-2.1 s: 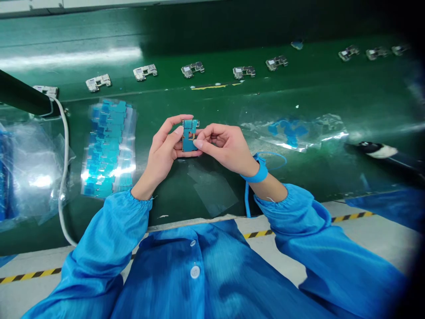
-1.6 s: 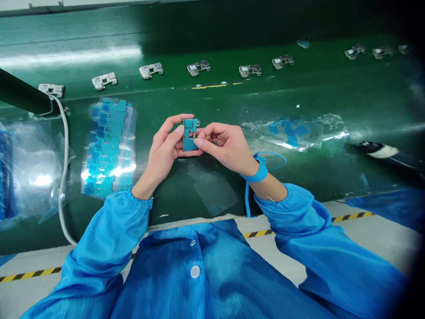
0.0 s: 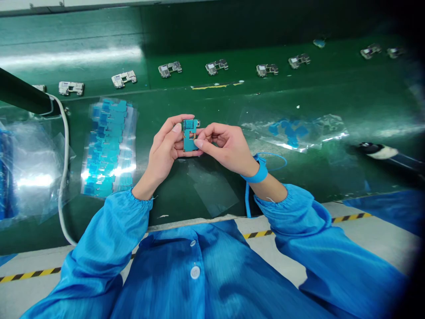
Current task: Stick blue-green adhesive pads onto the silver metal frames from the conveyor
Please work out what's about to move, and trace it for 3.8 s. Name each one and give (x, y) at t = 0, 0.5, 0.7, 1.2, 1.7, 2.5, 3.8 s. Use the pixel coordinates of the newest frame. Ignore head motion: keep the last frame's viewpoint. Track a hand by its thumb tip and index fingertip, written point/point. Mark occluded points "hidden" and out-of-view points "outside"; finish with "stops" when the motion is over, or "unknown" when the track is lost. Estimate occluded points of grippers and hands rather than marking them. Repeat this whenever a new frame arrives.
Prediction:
silver metal frame with blue-green pad: (191, 136) (190, 135) (191, 135) (191, 135) (188, 129) (182, 136) (202, 53)
silver metal frame: (170, 68) (170, 68) (170, 68) (170, 68) (170, 68) (170, 68) (128, 112)
left hand: (183, 123)/(191, 119) (190, 135)/(192, 118) (194, 138)/(191, 118) (199, 143)/(193, 118) (196, 137)/(184, 110) (190, 125)/(186, 119) (125, 101)/(128, 82)
right hand: (190, 145)/(200, 146) (190, 145)/(201, 146) (191, 145)/(201, 146) (191, 145)/(203, 145) (203, 129)/(204, 135) (186, 140)/(193, 147) (180, 150)/(173, 123)

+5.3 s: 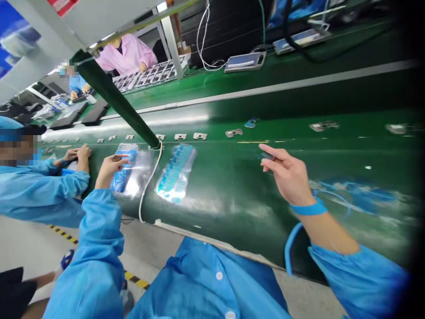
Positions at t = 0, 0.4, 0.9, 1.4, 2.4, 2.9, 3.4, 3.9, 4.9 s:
silver metal frame: (118, 159) (139, 155) (224, 160) (225, 165) (228, 162) (232, 165) (233, 170) (236, 173) (237, 174)
blue-green adhesive pad: (266, 158) (266, 158) (248, 159) (237, 167) (253, 158) (253, 160) (243, 165) (236, 171) (235, 173)
left hand: (132, 158)/(129, 157) (138, 145)/(143, 148) (237, 161)/(230, 153) (240, 171)/(233, 159) (236, 168)/(231, 150) (235, 164)/(233, 154) (237, 167)/(236, 158) (234, 163)/(240, 163) (233, 164)/(242, 165)
right hand: (263, 161)/(262, 147) (260, 159)/(260, 150) (248, 164)/(254, 161) (244, 173)/(246, 177) (254, 164)/(259, 170) (252, 165)/(257, 170) (242, 171)/(248, 178) (237, 178)/(244, 183) (237, 180)/(245, 184)

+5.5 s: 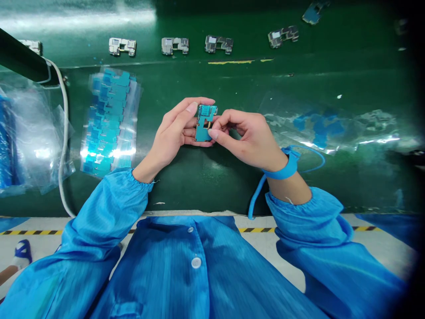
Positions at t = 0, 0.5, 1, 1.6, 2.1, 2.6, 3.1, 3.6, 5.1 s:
silver metal frame: (206, 122) (206, 123) (206, 123) (209, 122) (207, 111) (201, 126) outside hidden outside
blue-green adhesive pad: (206, 123) (206, 124) (206, 123) (209, 122) (207, 111) (201, 126) (208, 2) hidden outside
silver metal frame: (175, 45) (175, 45) (175, 45) (175, 45) (175, 45) (175, 45) (175, 45) (143, 25) (197, 123)
clear sheet of blue-green pads: (111, 122) (111, 122) (111, 122) (111, 122) (111, 122) (111, 122) (111, 122) (111, 122) (189, 178)
left hand: (198, 101)/(211, 105) (196, 100)/(213, 104) (200, 102)/(212, 106) (217, 121)/(212, 105) (220, 126)/(204, 92) (214, 115)/(210, 111) (171, 85)/(166, 78) (169, 80)/(155, 55) (209, 117)/(208, 113)
right hand: (205, 135)/(216, 137) (206, 135)/(217, 138) (205, 137)/(217, 139) (208, 136)/(218, 139) (219, 117)/(217, 126) (204, 135)/(214, 141) (207, 31)/(217, 30) (154, 21)/(163, 20) (209, 222)/(191, 217)

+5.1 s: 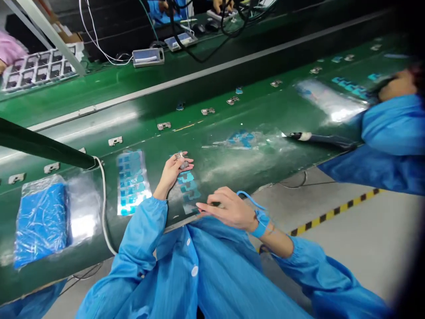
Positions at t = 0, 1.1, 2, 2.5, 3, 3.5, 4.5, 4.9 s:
silver metal frame: (182, 160) (169, 157) (177, 158) (179, 159) stops
left hand: (186, 156)/(186, 154) (182, 156)/(172, 148) (176, 153)/(175, 149) (172, 152)/(180, 150) stops
right hand: (208, 208)/(196, 205) (185, 155)/(188, 157) (182, 159)/(186, 160) (183, 164)/(187, 165) stops

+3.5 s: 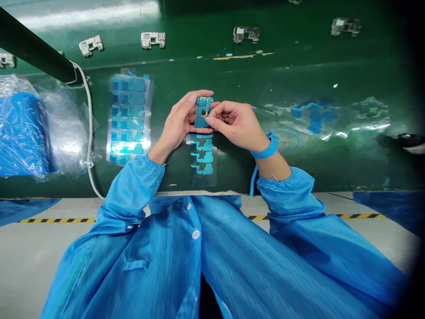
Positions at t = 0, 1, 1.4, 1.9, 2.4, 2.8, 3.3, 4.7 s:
left hand: (197, 92)/(212, 94) (198, 93)/(211, 94) (199, 92)/(213, 93) (197, 91)/(214, 94) (198, 93)/(213, 94) (199, 94)/(213, 94) (200, 95)/(214, 95) (208, 107)/(213, 95)

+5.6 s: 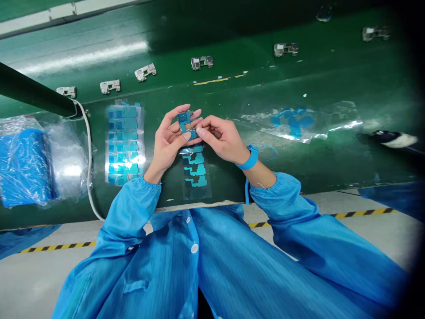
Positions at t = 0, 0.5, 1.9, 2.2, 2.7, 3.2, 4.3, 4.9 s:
silver metal frame: (187, 125) (187, 124) (190, 129) (192, 132) (186, 128) (186, 133) (189, 136) (189, 133)
blue-green adhesive pad: (187, 125) (187, 124) (190, 130) (192, 133) (193, 127) (194, 123) (195, 124) (200, 120)
left hand: (189, 134)/(188, 105) (178, 125)/(188, 106) (179, 116)/(193, 115) (186, 120)/(195, 118) (181, 117)/(187, 110) (195, 127)/(190, 130) (196, 129)/(190, 129) (189, 127)/(191, 116)
right hand: (197, 132)/(197, 135) (195, 132)/(196, 130) (192, 138)/(199, 140) (192, 140)/(200, 140) (195, 133)/(200, 136) (200, 128)/(204, 132) stops

